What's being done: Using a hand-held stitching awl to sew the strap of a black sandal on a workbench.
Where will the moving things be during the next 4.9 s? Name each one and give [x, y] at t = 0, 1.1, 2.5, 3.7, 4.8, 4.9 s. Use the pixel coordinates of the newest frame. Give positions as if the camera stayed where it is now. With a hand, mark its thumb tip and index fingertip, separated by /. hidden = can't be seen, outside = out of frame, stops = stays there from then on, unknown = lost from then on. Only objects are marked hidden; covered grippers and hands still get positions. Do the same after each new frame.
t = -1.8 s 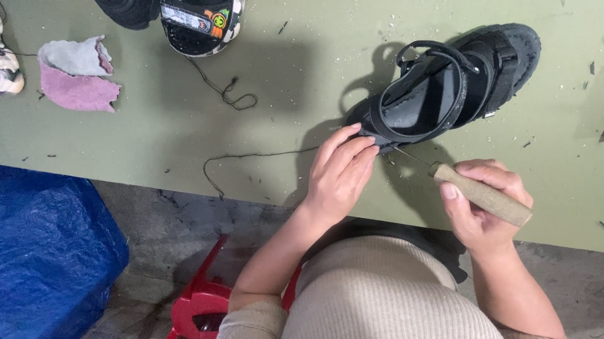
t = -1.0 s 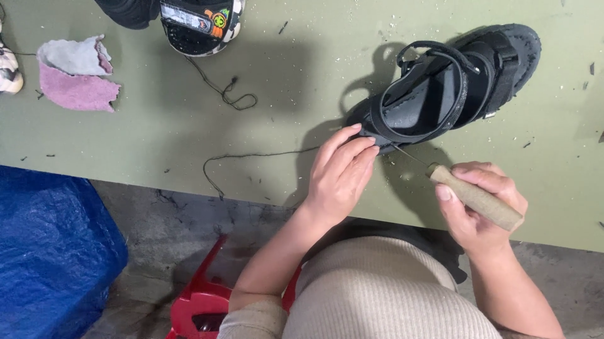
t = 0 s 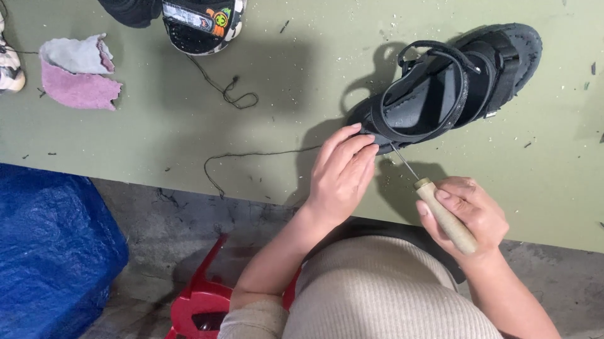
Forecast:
wooden-handled stitching awl: [437, 203] [464, 199] [439, 201] [443, 201] [461, 190] [464, 192]
right hand: [420, 204]/[441, 197] [449, 196]/[471, 191] [418, 184]/[427, 186] [417, 208]/[415, 190] [439, 191]/[450, 174] [443, 192]/[453, 176]

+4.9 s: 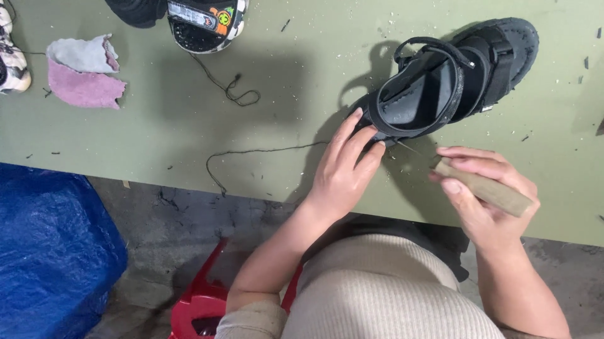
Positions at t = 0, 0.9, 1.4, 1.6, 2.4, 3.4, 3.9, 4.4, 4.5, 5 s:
black strapped sandal: [443, 82] [444, 77] [444, 81] [445, 80] [445, 80] [445, 80] [445, 82] [454, 89] [454, 88] [445, 77]
wooden-handled stitching awl: [466, 179] [481, 190] [478, 183] [484, 175] [484, 169] [481, 176] [466, 186] [459, 189] stops
left hand: [375, 144]/[380, 145] [401, 145]/[396, 129] [387, 153]/[386, 148] [369, 158]/[372, 158] [387, 149]/[385, 146] [367, 166]/[353, 155] [386, 155]/[367, 134] [376, 139]/[377, 116] [383, 137]/[385, 120] [389, 141]/[388, 130]
right hand: [446, 179]/[455, 164] [467, 189]/[476, 178] [466, 184]/[472, 168] [475, 175]/[480, 163] [479, 170]/[479, 160] [473, 177]/[477, 166] [451, 189]/[462, 172] [441, 192]/[455, 180] stops

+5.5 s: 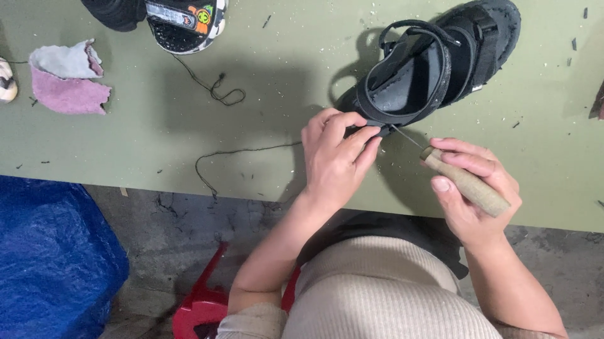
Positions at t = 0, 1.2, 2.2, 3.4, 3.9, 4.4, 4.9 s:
long black thread: [236, 151] [236, 151] [236, 151] [255, 105] [234, 106] stops
left hand: [376, 133]/[376, 129] [382, 132]/[379, 126] [355, 127]/[341, 138] [249, 128]/[248, 99] [378, 133]/[376, 122] [379, 133]/[378, 129] [366, 132]/[378, 134]

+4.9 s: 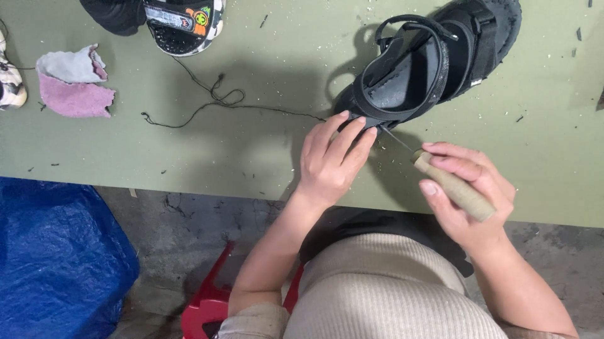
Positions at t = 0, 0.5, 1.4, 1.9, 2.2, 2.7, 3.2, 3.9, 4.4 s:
wooden-handled stitching awl: [441, 175] [429, 181] [411, 190] [411, 132] [397, 138] [410, 177] [396, 148] [422, 175] [409, 153]
right hand: [424, 177]/[434, 161] [412, 185]/[424, 171] [389, 187]/[395, 178] [388, 114]/[403, 121] [376, 122]/[396, 126] [386, 160]/[402, 158] [375, 127]/[392, 133] [392, 174]/[411, 156] [380, 142]/[402, 135]

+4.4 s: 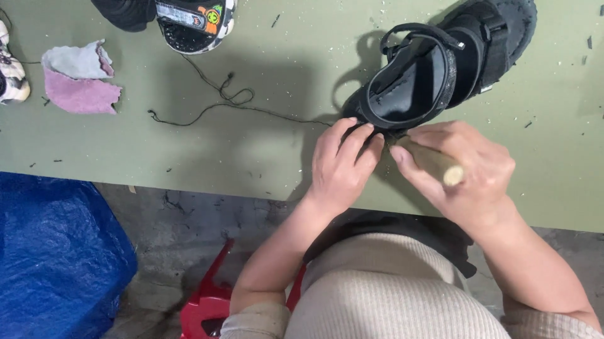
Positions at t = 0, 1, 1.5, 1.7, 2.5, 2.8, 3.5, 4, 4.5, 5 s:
wooden-handled stitching awl: [424, 157] [432, 170] [431, 189] [441, 172] [455, 180] [446, 177] [451, 176] [434, 194] stops
right hand: [394, 146]/[417, 138] [409, 165]/[428, 158] [410, 193]/[411, 185] [416, 175]/[435, 160] [437, 184]/[456, 174] [429, 182]/[447, 169] [436, 182]/[451, 167] [416, 193]/[424, 191] [420, 191]/[431, 189] [416, 191]/[428, 191]

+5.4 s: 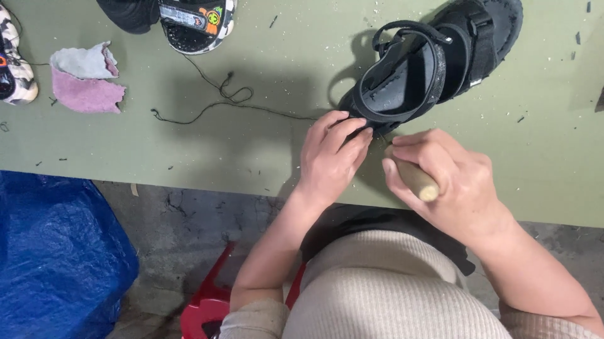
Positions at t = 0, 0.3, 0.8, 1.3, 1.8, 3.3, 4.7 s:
black strapped sandal: [429, 65] [428, 65] [430, 67] [430, 66] [429, 66] [430, 72] [412, 65]
wooden-handled stitching awl: [408, 169] [401, 157] [403, 161] [404, 147] [391, 167] [452, 135] [459, 140]
left hand: [368, 131]/[368, 132] [367, 134]/[368, 130] [369, 139]/[368, 127] [367, 134]/[369, 129] [366, 140]/[367, 133] [363, 130]/[361, 124] [367, 144]/[382, 141]
right hand: [386, 158]/[398, 154] [381, 139]/[397, 144] [384, 144]/[395, 146] [418, 128]/[405, 167] [382, 169]/[399, 194] [587, 107]/[532, 138] [598, 117]/[532, 143]

